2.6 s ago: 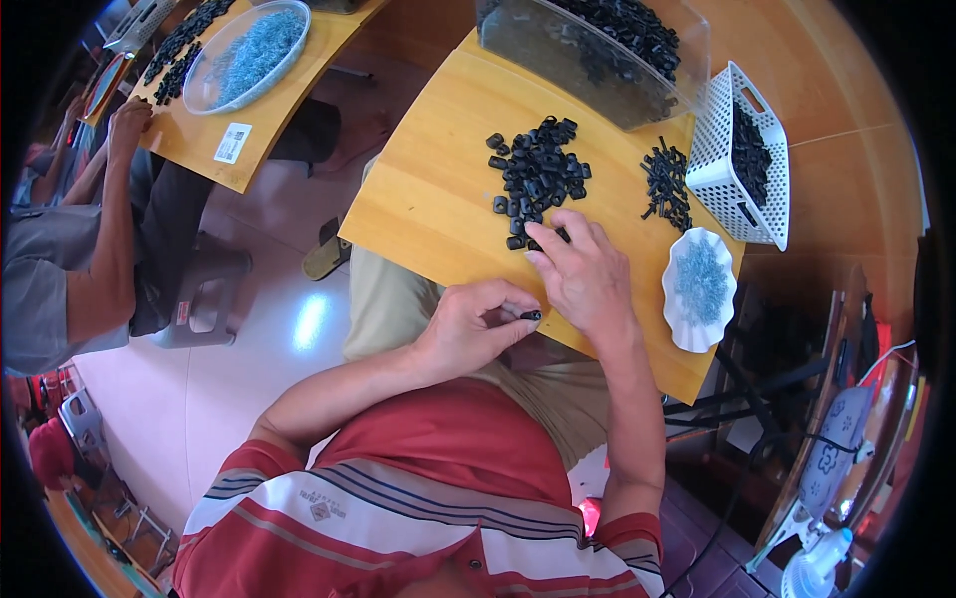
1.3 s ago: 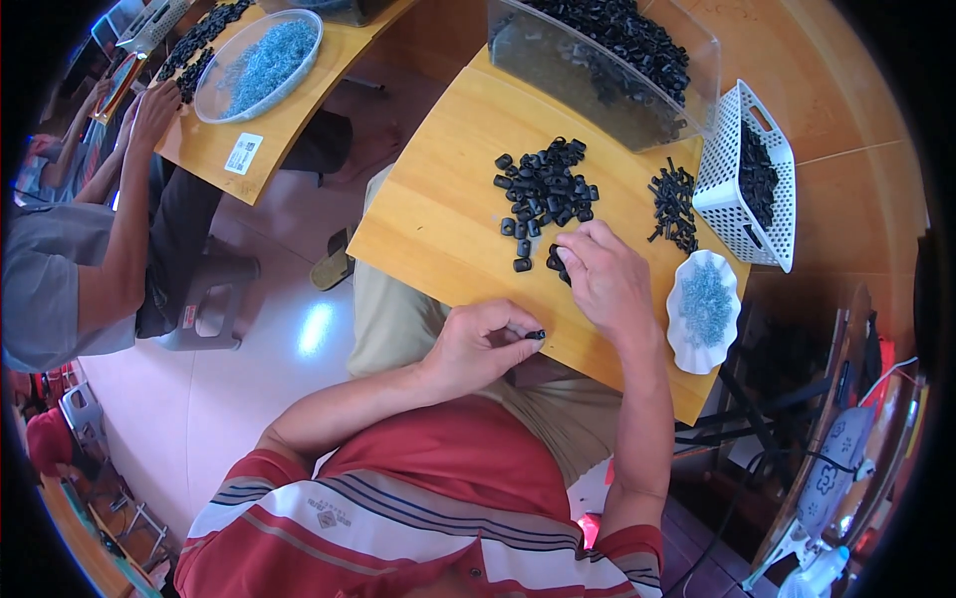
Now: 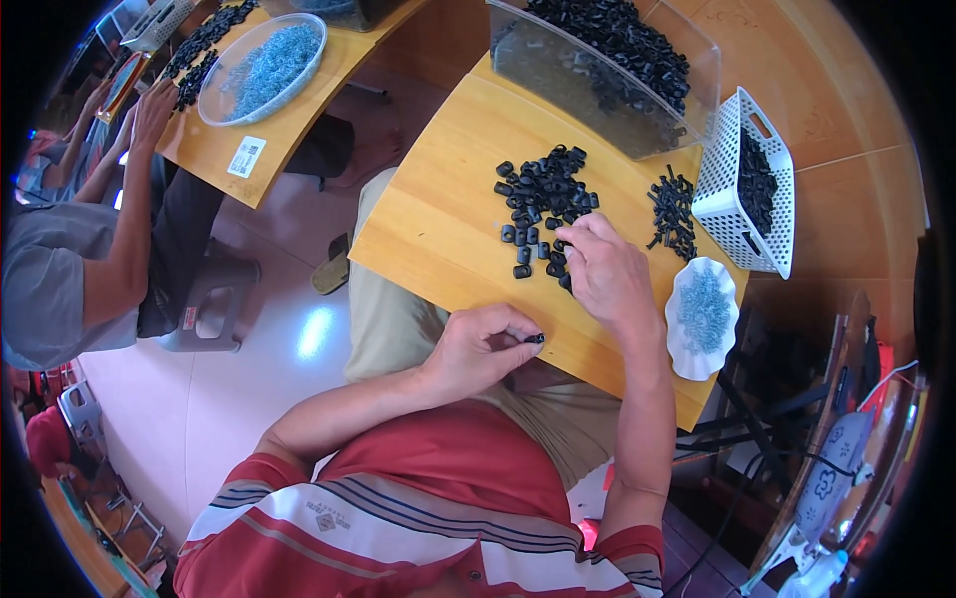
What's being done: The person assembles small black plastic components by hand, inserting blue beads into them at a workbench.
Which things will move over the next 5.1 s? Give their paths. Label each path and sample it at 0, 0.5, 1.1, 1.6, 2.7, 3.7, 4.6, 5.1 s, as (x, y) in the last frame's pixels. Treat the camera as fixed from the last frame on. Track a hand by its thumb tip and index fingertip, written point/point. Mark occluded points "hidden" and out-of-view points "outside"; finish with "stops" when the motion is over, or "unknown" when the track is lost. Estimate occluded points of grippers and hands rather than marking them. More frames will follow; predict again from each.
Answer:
black plastic shell: (533, 339) (533, 339) (533, 337) hidden (532, 336) (541, 318) (547, 322) (543, 330)
black plastic cap: hidden hidden hidden hidden (554, 243) (576, 303) (563, 323) (556, 331)
right hand: (579, 252)/(565, 236) (570, 263)/(568, 248) (572, 242)/(554, 223) (567, 240)/(549, 229) (562, 251)/(558, 240) (577, 309)/(571, 291) (564, 327)/(565, 321) (558, 334)/(553, 329)

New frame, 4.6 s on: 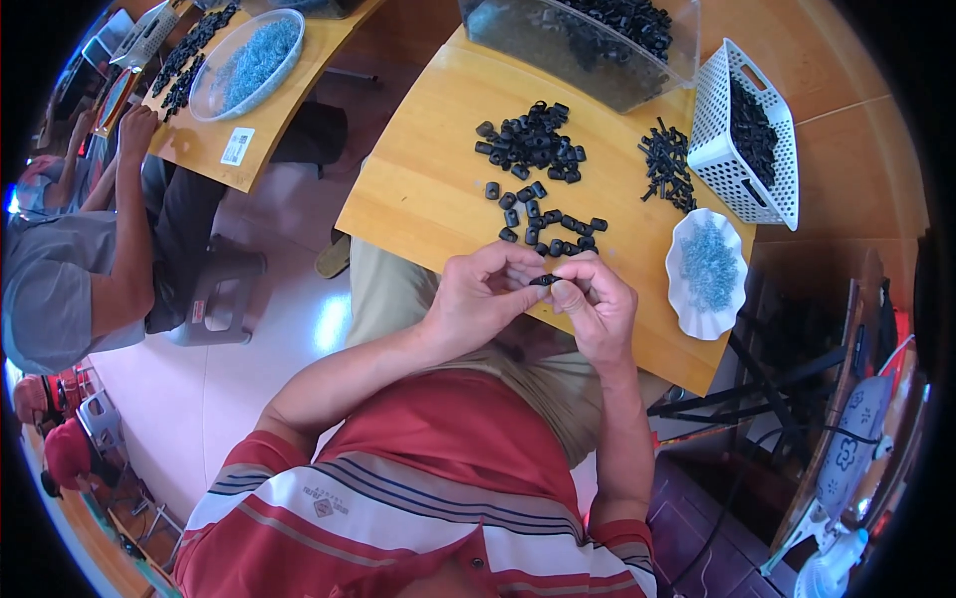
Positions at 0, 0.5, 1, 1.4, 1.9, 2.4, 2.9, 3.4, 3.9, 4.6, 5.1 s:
black plastic shell: (599, 224) (599, 224) (599, 224) (599, 224) (599, 224) (599, 224) (599, 224) (604, 225) (583, 280) (583, 296) (577, 307)
left hand: (536, 291)/(537, 261) (535, 294)/(532, 268) (541, 292)/(537, 271) (546, 296)/(548, 273) (548, 301)/(554, 278) (540, 302)/(539, 281) (528, 298)/(527, 285) (537, 296)/(535, 282) (565, 289)/(573, 275) (572, 301)/(575, 286) (570, 311)/(569, 303)
right hand: (555, 282)/(557, 276) (551, 290)/(546, 286) (564, 282)/(553, 281) (567, 284)/(556, 286) (561, 289)/(570, 276) (768, 171)/(782, 165) (617, 227)/(615, 202) (612, 233)/(604, 213) (582, 286)/(573, 270) (589, 298)/(585, 287) (676, 285)/(680, 269)

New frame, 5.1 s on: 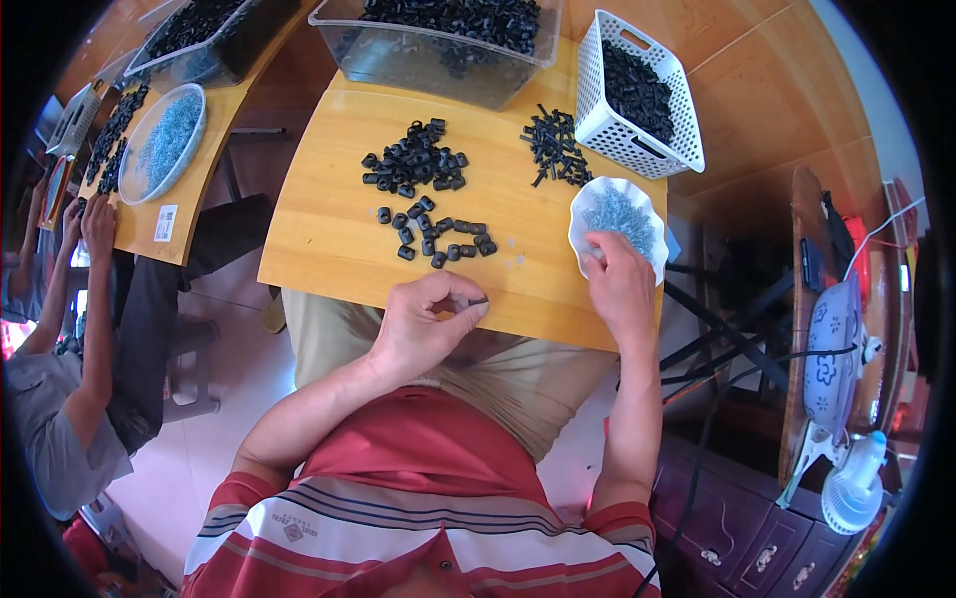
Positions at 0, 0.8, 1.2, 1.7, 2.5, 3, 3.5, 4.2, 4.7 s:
black plastic shell: (478, 302) (481, 308) (480, 312) (480, 309) (555, 281) (611, 250) (601, 251) (601, 242) (600, 257)
left hand: (481, 307)/(477, 301) (482, 318)/(489, 304) (482, 318)/(483, 310) (488, 317)/(487, 308) (558, 289)/(556, 284) (613, 251)/(607, 248) (601, 257)/(596, 253) (603, 250)/(595, 245) (598, 267)/(595, 256)
right hand: (588, 257)/(589, 241) (603, 253)/(599, 244) (604, 255)/(601, 246) (604, 253)/(598, 243) (619, 250)/(617, 247) (624, 255)/(622, 247) (625, 250)/(625, 245) (627, 251)/(634, 239) (618, 263)/(624, 255)

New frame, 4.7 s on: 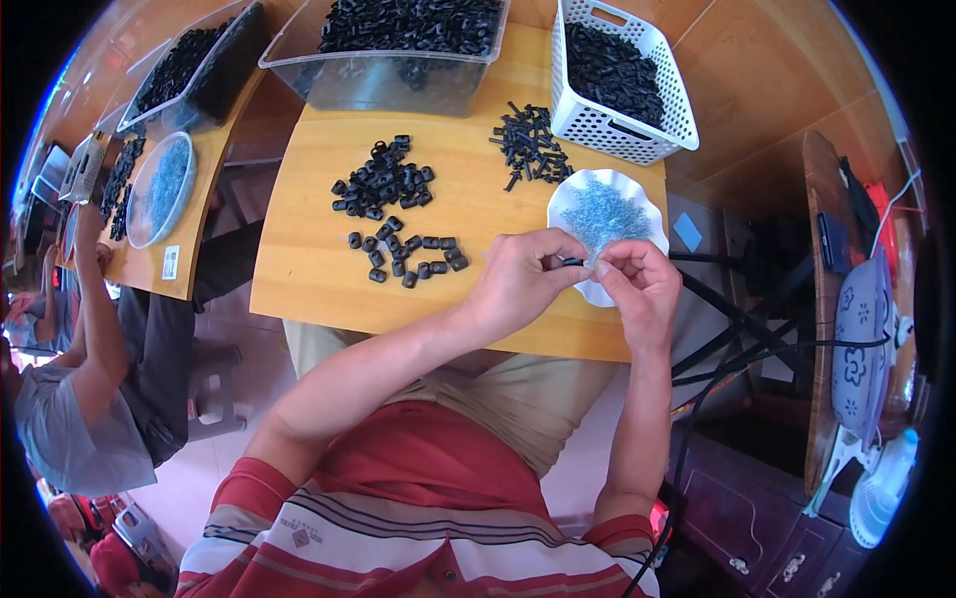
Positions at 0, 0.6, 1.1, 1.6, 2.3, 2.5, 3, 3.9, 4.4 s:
black plastic shell: (574, 262) (544, 285) (472, 286) (379, 282) (367, 277) (363, 276) (363, 272) (382, 278) (387, 283)
small translucent blue bead: (592, 265) (555, 283) hidden hidden hidden hidden hidden hidden hidden
black plastic cap: hidden hidden hidden (374, 214) (374, 227) (375, 228) (378, 229) (389, 274) (396, 278)
left hand: (581, 271)/(577, 259) (546, 290)/(548, 272) (477, 292)/(472, 279) (384, 290)/(377, 275) (371, 286)/(362, 273) (367, 281)/(360, 270) (369, 280)/(359, 268) (385, 287)/(378, 269) (389, 291)/(381, 275)
right hand: (602, 265)/(609, 254) (559, 288)/(566, 274) (487, 288)/(487, 279) (376, 222)/(375, 207) (380, 228)/(380, 218) (380, 230)/(381, 220) (380, 236)/(382, 226) (386, 282)/(390, 270) (394, 285)/(396, 272)

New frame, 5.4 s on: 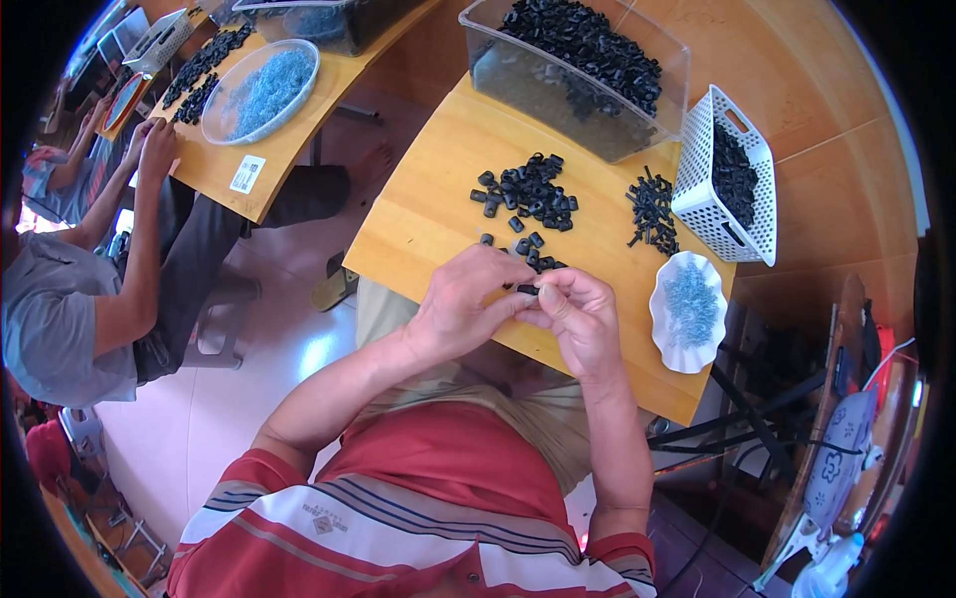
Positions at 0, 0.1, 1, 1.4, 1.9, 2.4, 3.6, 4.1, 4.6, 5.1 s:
black plastic shell: hidden hidden hidden hidden hidden (568, 230) (560, 300) (555, 326) (559, 338) (561, 337)
left hand: (526, 297)/(526, 271) (527, 300)/(530, 278) (532, 326)/(539, 310) (523, 319)/(527, 307) (510, 293)/(513, 280) (506, 289)/(510, 275) (548, 312)/(553, 298) (551, 332)/(556, 320) (558, 346)/(567, 337) (561, 348)/(567, 338)
right hand: (548, 286)/(536, 284) (547, 287)/(538, 286) (539, 317)/(545, 304) (715, 232)/(723, 227) (592, 237)/(596, 221) (573, 239)/(575, 229) (564, 308)/(562, 298) (567, 330)/(575, 319) (680, 340)/(686, 325) (676, 343)/(677, 334)

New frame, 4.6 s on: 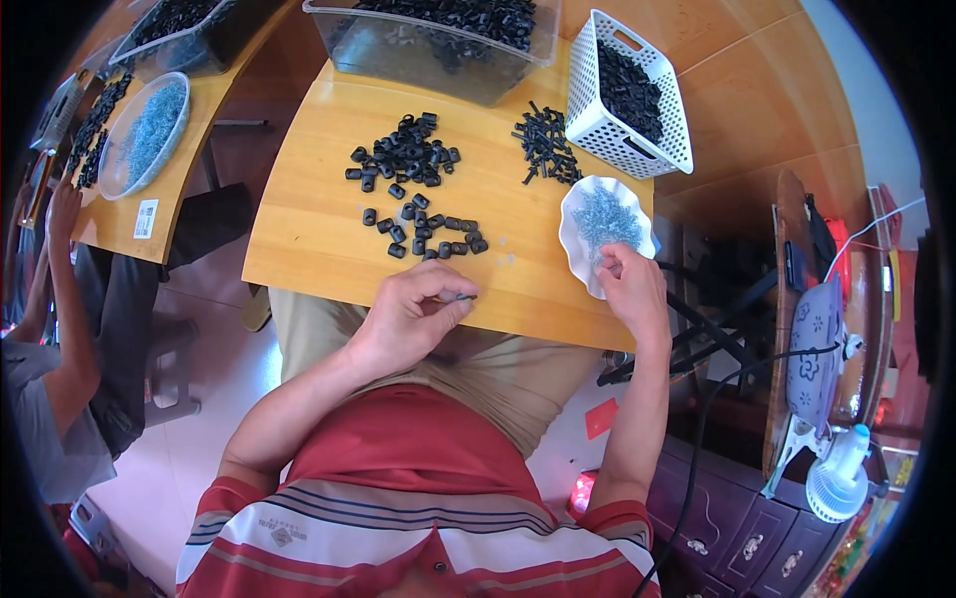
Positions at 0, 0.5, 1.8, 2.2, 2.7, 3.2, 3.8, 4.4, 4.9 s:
black plastic shell: (466, 296) (468, 294) (475, 297) (481, 301) (499, 300) (494, 309) (462, 292) (453, 285) (447, 279)
small translucent blue bead: hidden hidden (605, 261) (605, 259) (525, 299) (505, 309) hidden hidden hidden
left hand: (467, 304)/(474, 293) (471, 305)/(474, 294) (478, 306)/(481, 296) (481, 309)/(485, 297) (498, 309)/(499, 285) (496, 319)/(497, 302) (466, 301)/(470, 284) (457, 293)/(461, 281) (451, 288)/(454, 275)
right hand: (606, 268)/(609, 251) (602, 272)/(602, 262) (612, 270)/(610, 256) (609, 262)/(612, 252) (545, 299)/(551, 281) (512, 306)/(516, 293) (476, 188)/(473, 170) (460, 179)/(456, 167) (465, 183)/(467, 178)

